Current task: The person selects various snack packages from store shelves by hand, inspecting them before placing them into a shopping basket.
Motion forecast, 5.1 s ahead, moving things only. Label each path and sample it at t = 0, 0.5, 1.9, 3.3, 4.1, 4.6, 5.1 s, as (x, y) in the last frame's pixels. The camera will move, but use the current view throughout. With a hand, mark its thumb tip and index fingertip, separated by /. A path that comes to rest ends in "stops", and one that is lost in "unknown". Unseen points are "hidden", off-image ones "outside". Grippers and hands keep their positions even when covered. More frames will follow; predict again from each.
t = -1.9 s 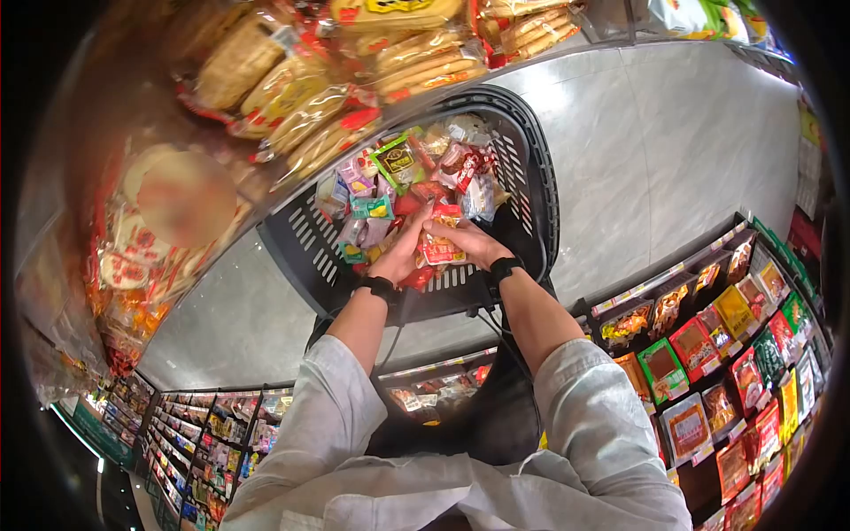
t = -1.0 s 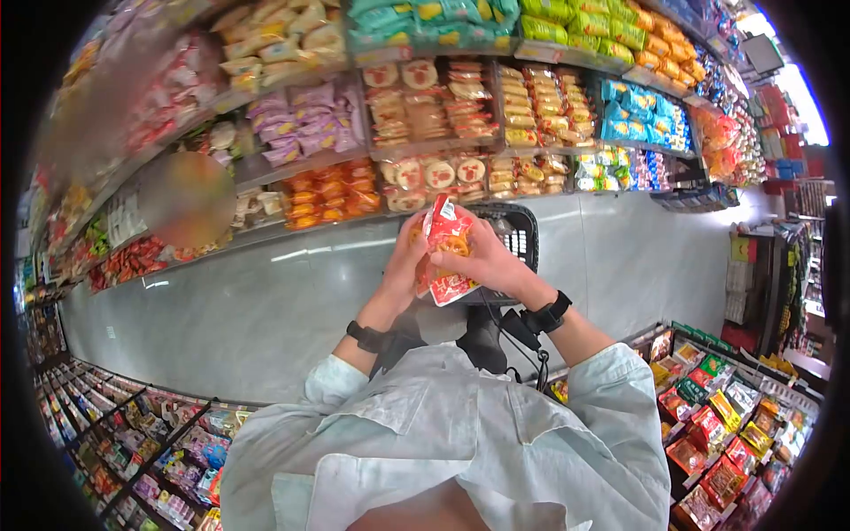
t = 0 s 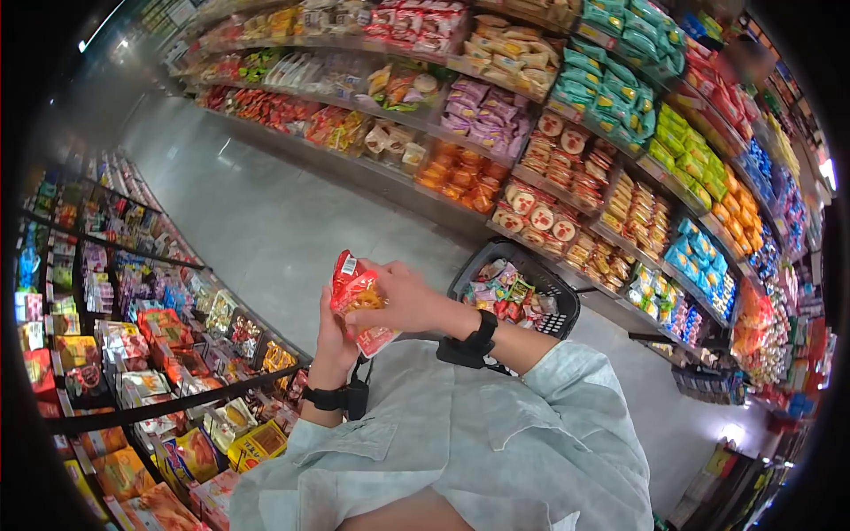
red and yellow clear-window snack packet: (368, 316) (294, 297) (213, 156) (262, 97) (285, 133) (294, 118) (298, 104)
red Chocopie packet: (348, 276) (281, 263) (202, 147) (270, 87) (295, 120) (310, 116) (302, 106)
round rice cracker packet: hidden hidden hidden hidden (277, 166) (288, 156) (281, 132)
left hand: (318, 287)/(358, 278) (262, 269)/(289, 258) (192, 161)/(210, 150) (257, 85)/(282, 94) (278, 112)/(312, 136) (296, 110)/(323, 127) (298, 96)/(316, 104)
right hand: (352, 324)/(363, 259) (281, 298)/(296, 253) (203, 153)/(207, 140) (255, 78)/(260, 87) (286, 117)/(289, 126) (296, 101)/(297, 111) (303, 90)/(304, 99)

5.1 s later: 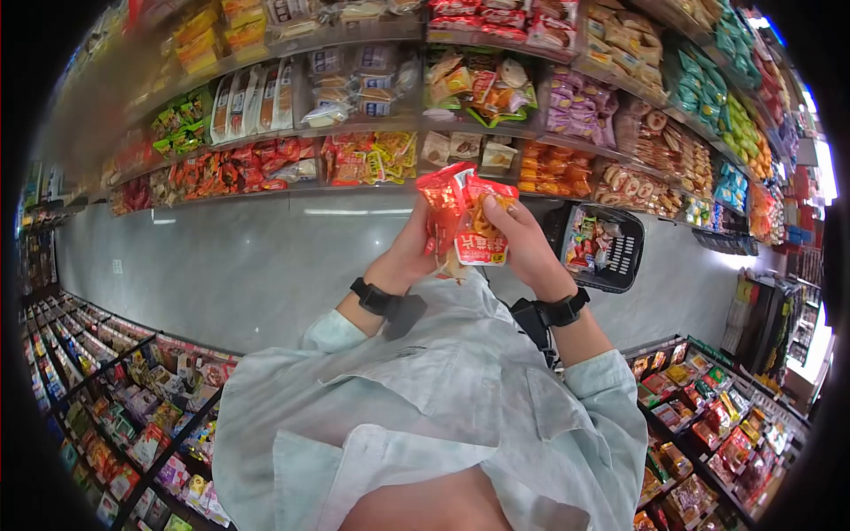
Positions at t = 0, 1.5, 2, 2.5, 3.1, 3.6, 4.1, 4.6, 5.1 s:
red and yellow clear-window snack packet: (485, 223) (416, 185) (408, 126) (372, 155) hidden hidden hidden hidden hidden
red Chocopie packet: (445, 202) (363, 245) (398, 259) (386, 252) (212, 232) (314, 143) (577, 201) (636, 254) (639, 218)
small purple snack packet: hidden hidden (467, 183) (458, 193) (407, 240) (362, 283) (505, 353) (570, 377) (568, 361)
round rice cracker packet: (449, 267) hidden hidden hidden hidden (297, 278) (432, 328) (524, 347) (509, 331)
bunch of small red and yellow snack packets: hidden hidden (431, 212) (420, 216) (371, 247) (332, 273) (474, 335) (551, 357) (544, 340)
left hand: (424, 184)/(468, 189) (381, 235)/(379, 211) (421, 245)/(406, 218) (418, 223)/(427, 194) (313, 257)/(346, 230) (318, 276)/(381, 276) (482, 354)/(511, 341) (563, 377)/(570, 369) (560, 362)/(567, 351)
right hand: (487, 197)/(468, 198) (403, 197)/(404, 198) (398, 123)/(391, 133) (368, 165)/(372, 158) (255, 253)/(232, 226) (350, 157)/(362, 117) (587, 200)/(584, 185) (639, 249)/(634, 234) (636, 233)/(640, 214)

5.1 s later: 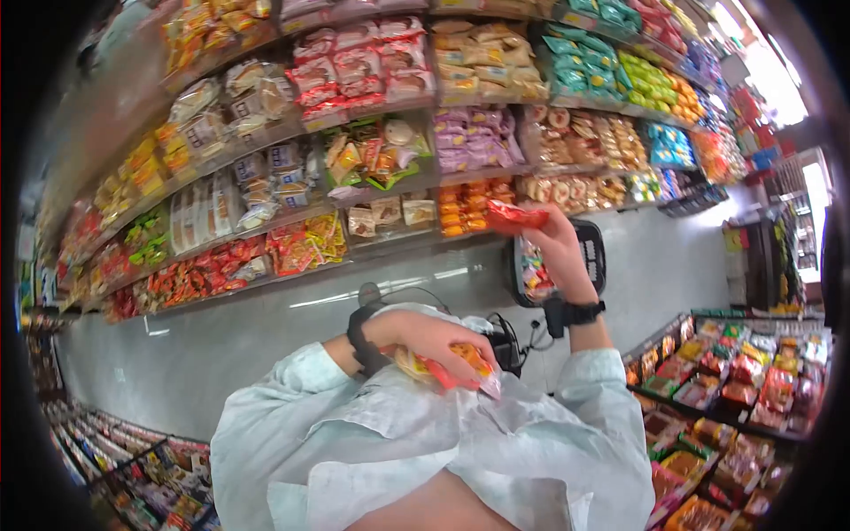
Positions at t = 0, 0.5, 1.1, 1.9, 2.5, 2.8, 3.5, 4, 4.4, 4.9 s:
red Chocopie packet: (515, 218) (375, 143) (338, 88) (340, 69) hidden hidden hidden hidden hidden hidden
small purple snack packet: (486, 381) (393, 359) (374, 279) (381, 214) (335, 260) (328, 272) (411, 353) (457, 403) (422, 432) (337, 475)
round rice cracker packet: (412, 365) (330, 351) (309, 306) (320, 253) (296, 301) (297, 322) (364, 407) (409, 495) (383, 514) outside
bunch of small red and yellow snack packets: (452, 366) (363, 347) (340, 284) (346, 228) (306, 271) (304, 287) (373, 373) (425, 471) (399, 497) (354, 520)
left hand: (470, 384)/(488, 372) (369, 359)/(402, 351) (348, 290)/(381, 275) (341, 214)/(385, 217) (282, 246)/(332, 253) (288, 259)/(331, 268) (352, 341)/(395, 343) (411, 480)/(440, 444) (390, 504)/(418, 468) (350, 520)/(366, 502)
right hand: (526, 234)/(524, 213) (410, 159)/(398, 158) (364, 93)/(357, 89) (354, 98)/(349, 96) (332, 270)/(316, 237) (331, 286)/(325, 259) (418, 365)/(404, 342) (466, 417)/(448, 396) (431, 450)/(416, 427) (341, 487)/(332, 462)

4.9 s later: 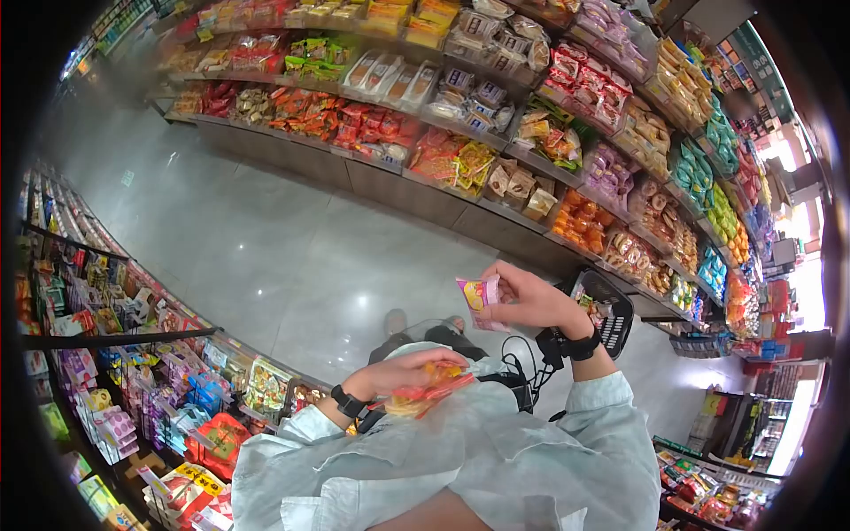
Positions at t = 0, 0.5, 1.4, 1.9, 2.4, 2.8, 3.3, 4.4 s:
small purple snack packet: (482, 301) (496, 327) (616, 401) (638, 418) (643, 401) (659, 308) (638, 206) (599, 173)
round rice cracker packet: (405, 405) (402, 413) (547, 461) (596, 456) (605, 426) (610, 340) (612, 247) (649, 213)
bunch of small red and yellow snack packets: (433, 385) (429, 388) (568, 446) (605, 451) (615, 422) (624, 336) (623, 239) (639, 202)
left hand: (437, 380)/(465, 364) (432, 376)/(457, 371) (560, 462)/(579, 438) (623, 453)/(601, 440) (633, 420)/(613, 417) (641, 332)/(626, 337) (635, 227)/(621, 239) (642, 185)/(623, 200)
right hand: (483, 315)/(481, 288) (493, 339)/(489, 322) (618, 404)/(609, 393) (646, 419)/(639, 407) (644, 411)/(640, 395) (660, 318)/(664, 306) (641, 205)/(642, 198) (602, 177)/(597, 168)

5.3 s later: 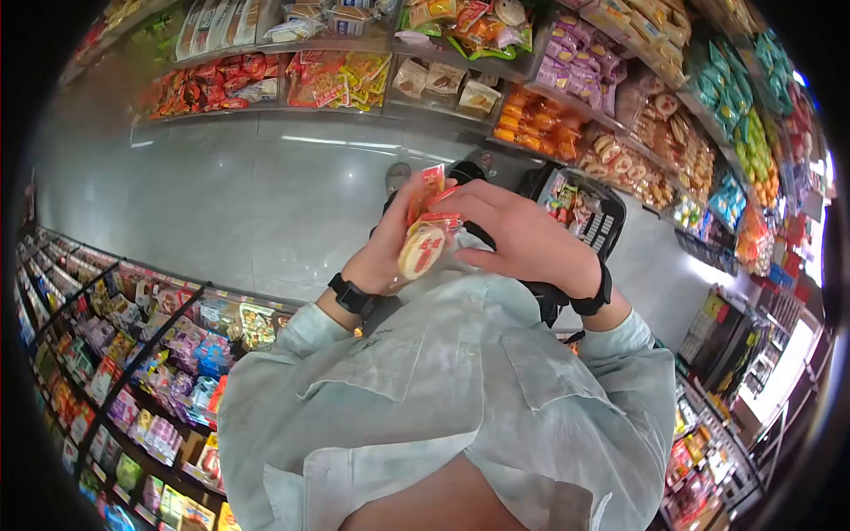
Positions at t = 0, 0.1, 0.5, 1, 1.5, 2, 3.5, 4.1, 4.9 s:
round rice cracker packet: (424, 250) (422, 267) (437, 338) (420, 420) (369, 406) (264, 382) (528, 375) (633, 270) (670, 122)
bunch of small red and yellow snack packets: (428, 199) (429, 211) (462, 290) (437, 384) (348, 378) (250, 350) (464, 367) (580, 251) (600, 136)
left hand: (411, 171)/(455, 184) (418, 187)/(457, 204) (470, 268)/(492, 284) (444, 367)/(463, 377) (337, 354)/(374, 358) (226, 327)/(258, 327) (475, 343)/(491, 345) (600, 229)/(596, 255) (593, 91)/(608, 118)
right hand: (458, 250)/(439, 209) (444, 272)/(429, 232) (461, 340)/(458, 328) (438, 419)/(442, 415) (391, 407)/(393, 398) (262, 373)/(259, 356) (524, 382)/(534, 370) (642, 284)/(648, 277) (667, 122)/(668, 119)

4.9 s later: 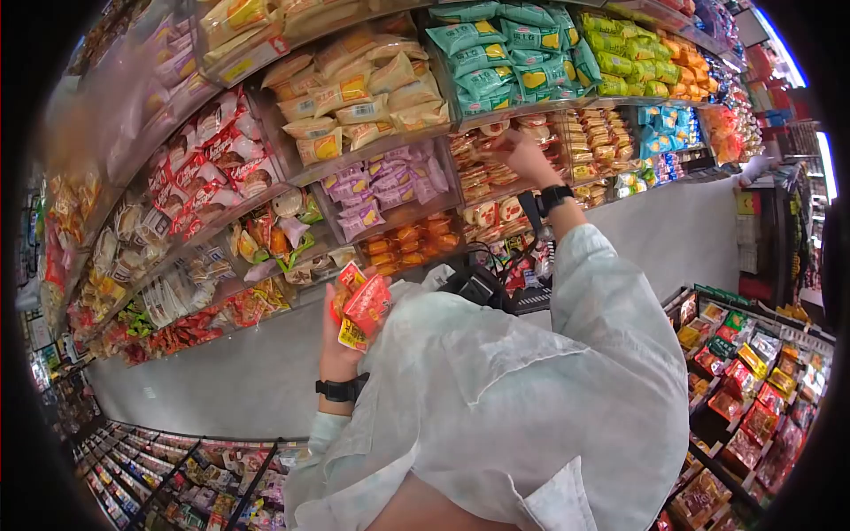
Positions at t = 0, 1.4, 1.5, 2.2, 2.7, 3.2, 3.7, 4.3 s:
round rice cracker packet: (499, 147) (495, 181) (492, 179) hidden hidden hidden hidden hidden
bunch of small red and yellow snack packets: (361, 305) (332, 352) (338, 356) (387, 367) (378, 390) (309, 440) (268, 453) (232, 467)
left hand: (324, 281)/(371, 269) (305, 330)/(343, 325) (309, 334)/(347, 328) (352, 354)/(386, 337) (344, 381)/(378, 362) (283, 439)/(299, 419) (251, 458)/(253, 435) (226, 468)/(224, 451)
right hand: (494, 153)/(496, 146) (491, 179)/(492, 175) (489, 178)/(491, 175) (480, 205)/(478, 201) (452, 318)/(461, 321) (388, 347)/(391, 349) (244, 438)/(237, 433) (227, 465)/(221, 460)

